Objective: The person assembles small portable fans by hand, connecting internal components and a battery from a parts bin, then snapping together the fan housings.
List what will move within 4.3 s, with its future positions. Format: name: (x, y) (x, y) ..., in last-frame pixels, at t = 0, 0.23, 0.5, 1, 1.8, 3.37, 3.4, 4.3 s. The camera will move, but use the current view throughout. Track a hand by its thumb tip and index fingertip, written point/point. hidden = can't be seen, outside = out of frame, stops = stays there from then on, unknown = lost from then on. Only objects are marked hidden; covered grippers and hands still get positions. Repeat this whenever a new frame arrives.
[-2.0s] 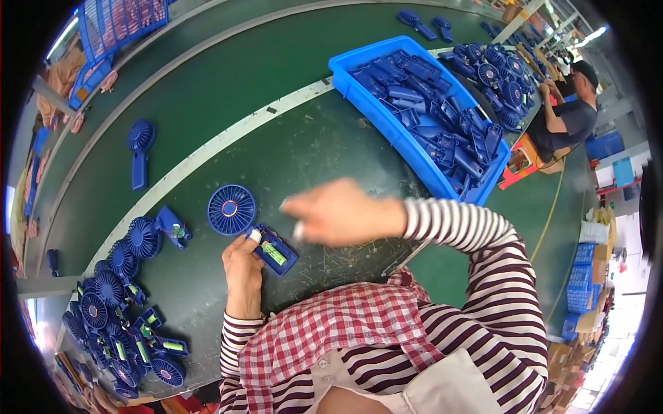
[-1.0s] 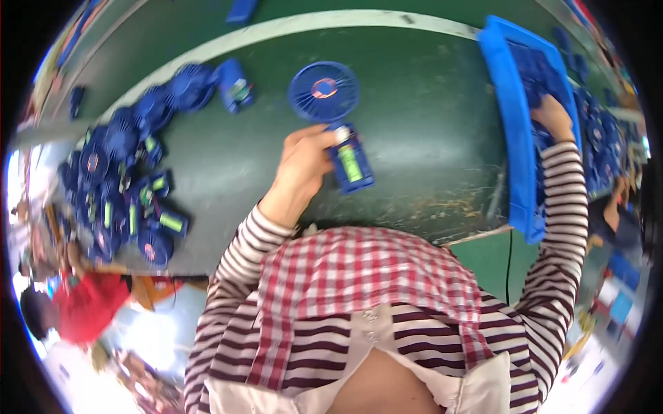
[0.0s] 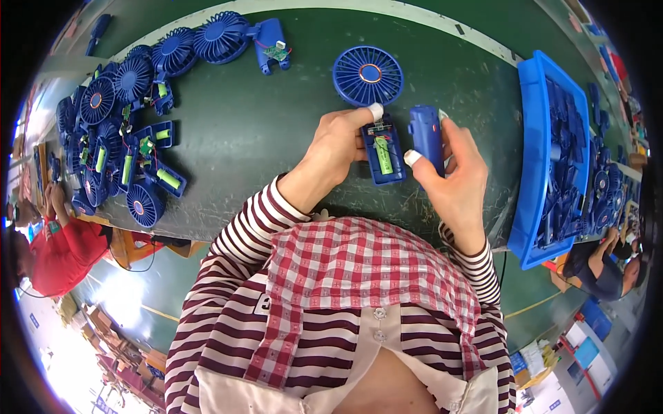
blue portable fan with green battery: (375, 109) (375, 109) (374, 108) (374, 107) (375, 106) (371, 109) (372, 109) (379, 123)
blue fan handle cover: (427, 140) (407, 150) (382, 140) (383, 140) (385, 140) (437, 135) (437, 135) (436, 129)
left hand: (375, 107)/(380, 119) (366, 94)/(380, 115) (359, 90)/(379, 111) (359, 89)/(383, 111) (383, 109)/(387, 119) (368, 108)/(380, 116) (371, 112)/(381, 118) (384, 131)/(389, 132)
right hand: (415, 157)/(440, 118) (402, 163)/(423, 125) (380, 156)/(398, 117) unknown

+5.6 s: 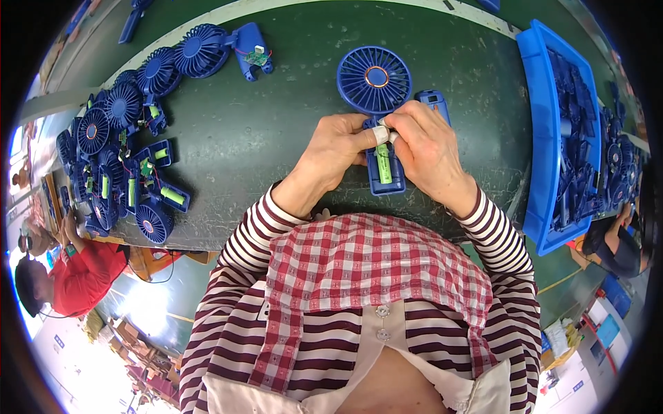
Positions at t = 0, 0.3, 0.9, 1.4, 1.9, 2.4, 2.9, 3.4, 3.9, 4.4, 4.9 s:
blue fan handle cover: (436, 116) (436, 116) (436, 116) (433, 124) (436, 125) (409, 142) (458, 132) (399, 143) (389, 144) stops
left hand: (385, 128)/(387, 130) (385, 127)/(388, 127) (384, 125)/(389, 126) (382, 125)/(387, 128) (381, 121)/(386, 123) (380, 115)/(385, 116) (380, 116)/(385, 118) (364, 94)/(383, 111) (357, 91)/(384, 110) (375, 102)/(387, 116) (378, 106)/(385, 116)
right hand: (403, 136)/(393, 122) (404, 134)/(392, 120) (421, 130)/(414, 112) (429, 146)/(452, 116) (437, 144)/(455, 112) (406, 179)/(424, 126) (456, 157)/(460, 117) (404, 168)/(421, 123) (392, 165)/(406, 125) (392, 162)/(406, 128) (383, 175)/(410, 134)

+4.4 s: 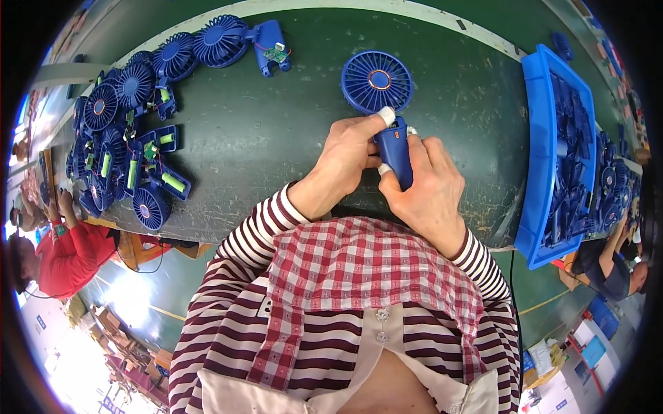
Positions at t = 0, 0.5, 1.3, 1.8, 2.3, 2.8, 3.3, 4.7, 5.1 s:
blue portable fan with green battery: (384, 114) (384, 114) (407, 114) (399, 114) (415, 82) outside (526, 30) stops
blue fan handle cover: (396, 151) (398, 151) (418, 159) (411, 157) (420, 132) outside (525, 33) stops
blue portable fan with wired circuit board: (247, 41) (247, 41) (247, 41) (247, 41) (247, 41) (247, 41) (247, 41) (436, 86) (435, 95)
left hand: (385, 110)/(394, 125) (387, 114)/(392, 125) (400, 124)/(409, 123) (408, 144)/(413, 129) (402, 104)/(410, 95) outside (273, 68)/(262, 62) (374, 115)/(405, 87) (374, 145)/(388, 113)
right hand: (396, 169)/(412, 137) (387, 180)/(415, 144) (384, 162)/(385, 147) (391, 163)/(390, 144) (408, 126)/(386, 125) (395, 116)/(397, 99) (382, 95)/(383, 74) (498, 81)/(448, 49) (491, 83)/(448, 56)

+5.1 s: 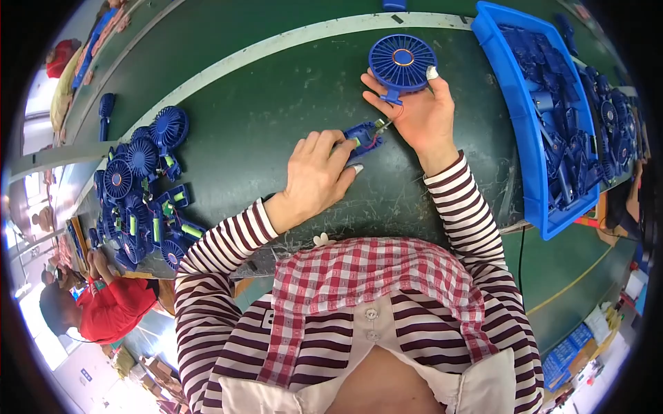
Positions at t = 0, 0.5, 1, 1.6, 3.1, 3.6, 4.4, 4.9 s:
blue portable fan with wired circuit board: (385, 99) (389, 107) (370, 128) (354, 136) (348, 157) (338, 132) (342, 133) (344, 136)
left hand: (346, 164)/(346, 133) (366, 157)/(360, 143) (354, 145)/(347, 135) (363, 166)/(365, 149) (346, 180)/(361, 170) (325, 136)/(348, 127) (330, 131)/(347, 133) (335, 130)/(347, 136)
right hand: (431, 66)/(388, 57) (449, 68)/(386, 58) (437, 95)/(374, 90) (379, 112)/(367, 100) (386, 162)/(378, 160) (364, 157)/(361, 151) (365, 149)/(360, 144) (372, 139)/(365, 134)

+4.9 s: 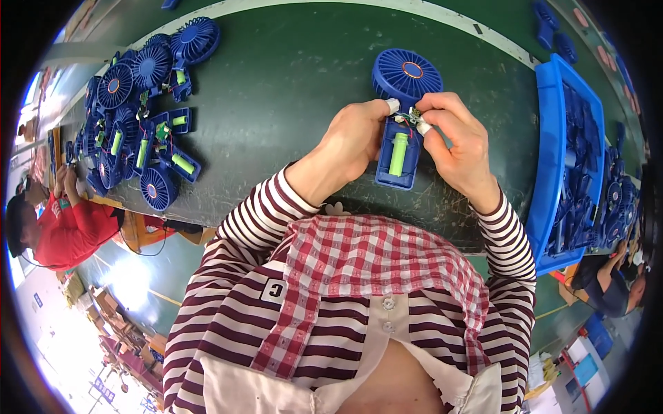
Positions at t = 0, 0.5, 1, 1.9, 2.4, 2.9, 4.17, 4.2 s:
blue portable fan with wired circuit board: (404, 112) (402, 112) (402, 114) (400, 121) (401, 123) (400, 126) (406, 131) (405, 131)
left hand: (392, 102)/(402, 113) (386, 102)/(401, 111) (388, 106)/(399, 117) (400, 136)/(405, 139) (403, 141)/(408, 138) (400, 145)/(405, 143) (400, 161)/(409, 152) (399, 161)/(409, 152)
right hand: (430, 126)/(427, 120) (427, 128)/(425, 121) (425, 136)/(422, 127) (419, 151)/(414, 141) (419, 151)/(416, 141) (418, 158)/(415, 145) (423, 160)/(419, 148) (423, 160)/(419, 149)

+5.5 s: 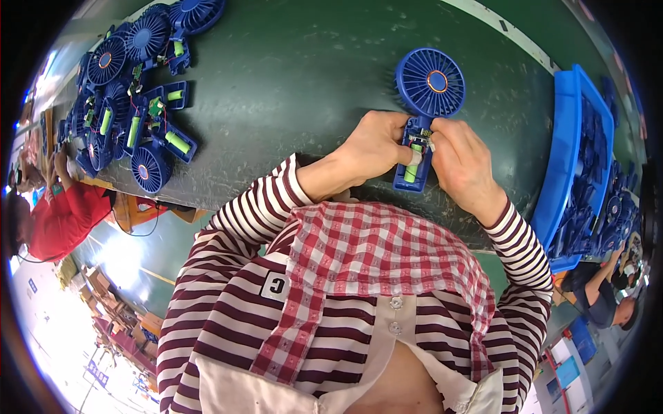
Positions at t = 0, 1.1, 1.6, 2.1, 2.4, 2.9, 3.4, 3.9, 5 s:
blue portable fan with wired circuit board: (423, 118) (419, 116) (419, 119) (420, 118) (418, 119) (409, 110) (402, 68) (413, 116) (410, 108)
left hand: (414, 156)/(426, 134) (419, 136)/(418, 141) (418, 132)/(418, 140) (423, 123)/(420, 132) (420, 128)/(419, 134) (412, 118)/(414, 120) (410, 85)/(418, 81) (416, 137)/(421, 123) (412, 116)/(413, 118)
right hand: (440, 150)/(437, 136) (434, 154)/(433, 138) (433, 149)/(434, 140) (434, 146)/(438, 142) (432, 146)/(437, 144) (471, 93)/(471, 82) (429, 129)/(438, 120) (415, 157)/(436, 128) (534, 157)/(560, 128)

